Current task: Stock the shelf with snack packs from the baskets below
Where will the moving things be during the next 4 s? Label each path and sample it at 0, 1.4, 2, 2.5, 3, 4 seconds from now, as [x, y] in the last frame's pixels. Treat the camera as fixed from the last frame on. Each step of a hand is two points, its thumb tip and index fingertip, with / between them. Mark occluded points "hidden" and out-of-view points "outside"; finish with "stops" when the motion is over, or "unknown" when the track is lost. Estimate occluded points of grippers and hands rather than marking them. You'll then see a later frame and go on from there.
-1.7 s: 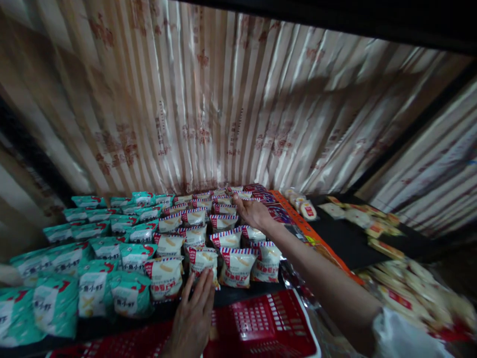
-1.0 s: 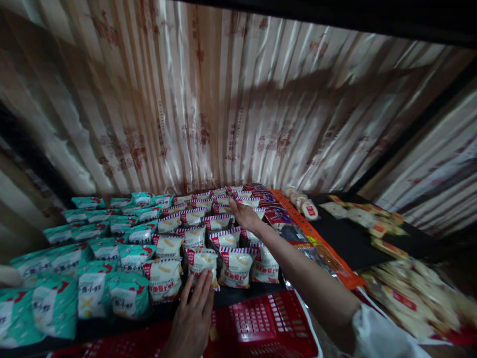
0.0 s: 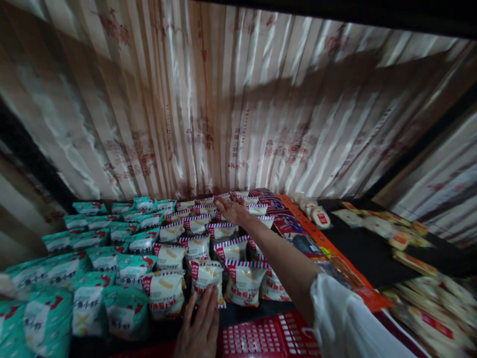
left hand: [216, 324]/[220, 308] outside/[256, 341] outside/[295, 337] outside/[305, 329] [315, 350]/[310, 317] [300, 329]/[291, 304]
right hand: [220, 207]/[213, 203] [280, 304]/[265, 286] [272, 241]/[266, 244] [284, 233]/[273, 231] [276, 222]/[267, 221] [273, 203]/[263, 207]

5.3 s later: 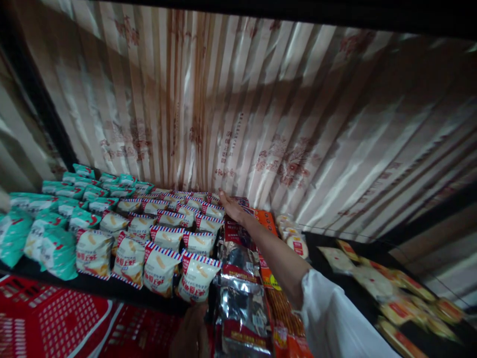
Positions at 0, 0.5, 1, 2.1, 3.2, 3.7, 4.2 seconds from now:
left hand: [198, 323]/[206, 309] [200, 335]/[205, 315] outside outside outside [374, 355]/[385, 348] [347, 316]/[356, 308]
right hand: [220, 192]/[220, 190] [276, 210]/[265, 207] [334, 281]/[306, 265] outside [426, 336]/[402, 318] [369, 289]/[352, 275] [363, 276]/[353, 274]

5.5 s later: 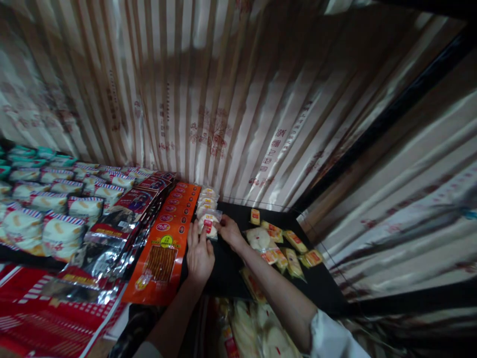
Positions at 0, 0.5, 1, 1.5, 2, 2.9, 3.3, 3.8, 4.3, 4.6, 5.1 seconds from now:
round white rice cracker pack: [258, 239] [258, 239] [258, 239] [258, 239] [236, 242] [210, 235] [205, 232] stops
left hand: [206, 242]/[206, 225] [207, 244]/[211, 229] [207, 242]/[211, 232] [212, 247]/[221, 241] [221, 251]/[223, 232] [202, 243]/[201, 228] [204, 248]/[208, 235] [204, 248]/[210, 238] [261, 348]/[271, 352] outside outside
right hand: [214, 222]/[214, 221] [213, 220]/[214, 219] [238, 223]/[239, 217] [269, 237]/[270, 232] [249, 237]/[248, 237] [218, 231]/[218, 234] [213, 229]/[214, 229] [228, 240]/[228, 234] outside/[289, 346] outside/[277, 346] outside

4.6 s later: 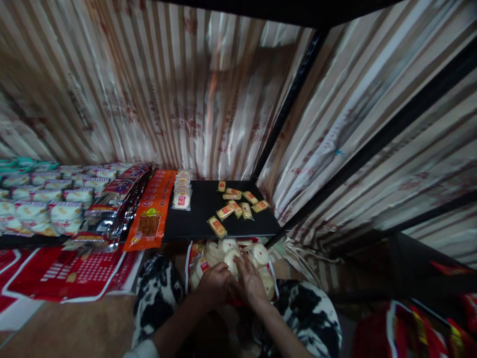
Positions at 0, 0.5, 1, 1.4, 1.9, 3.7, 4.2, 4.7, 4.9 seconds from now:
round white rice cracker pack: hidden hidden [230, 264] [236, 266] [226, 256] [202, 180] [199, 179] stops
left hand: [230, 278]/[234, 283] [235, 304]/[245, 303] [226, 299]/[234, 301] [229, 285]/[234, 265] [214, 264]/[223, 251] unknown
right hand: [235, 279]/[236, 259] [237, 275]/[233, 265] [239, 271]/[238, 250] [245, 262]/[244, 250] [233, 248]/[232, 243] [208, 179]/[208, 181] [204, 178]/[204, 181] [208, 179]/[208, 177] [223, 188]/[222, 186]

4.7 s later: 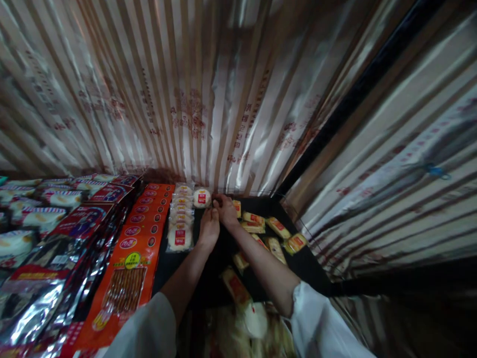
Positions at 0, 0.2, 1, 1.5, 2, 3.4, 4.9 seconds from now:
round white rice cracker pack: [255, 319] [255, 319] [249, 319] outside [247, 344] [209, 211] [201, 206]
left hand: [215, 209]/[217, 204] [229, 242]/[233, 234] outside/[251, 337] outside/[257, 355] outside/[238, 343] [214, 227]/[211, 218] [219, 266]/[225, 256]
right hand: [216, 202]/[216, 196] [242, 224]/[239, 217] [267, 331]/[264, 311] outside/[280, 327] [266, 357]/[261, 338] [215, 213]/[213, 212] [232, 243]/[228, 232]

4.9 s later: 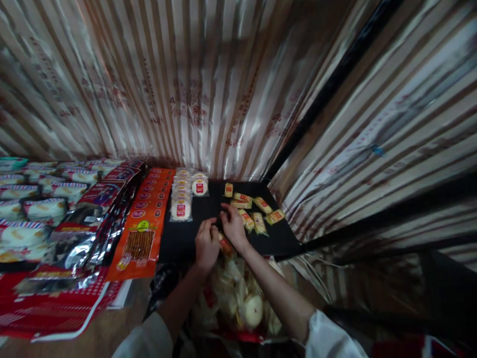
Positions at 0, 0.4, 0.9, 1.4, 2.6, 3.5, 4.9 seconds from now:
round white rice cracker pack: hidden hidden hidden [236, 270] [246, 295] [215, 263] [202, 193]
long yellow snack pack with red label: [224, 243] [225, 248] [241, 239] stops
left hand: [213, 228]/[218, 222] [211, 274]/[218, 266] [206, 294]/[212, 280] [230, 282]/[231, 271] [229, 280]/[235, 281] [210, 271]/[210, 266] unknown
right hand: [224, 213]/[221, 206] [226, 268]/[217, 260] [234, 251]/[228, 242] [242, 279]/[240, 266] [255, 297]/[249, 285] [229, 273]/[228, 266] [208, 194]/[208, 194]

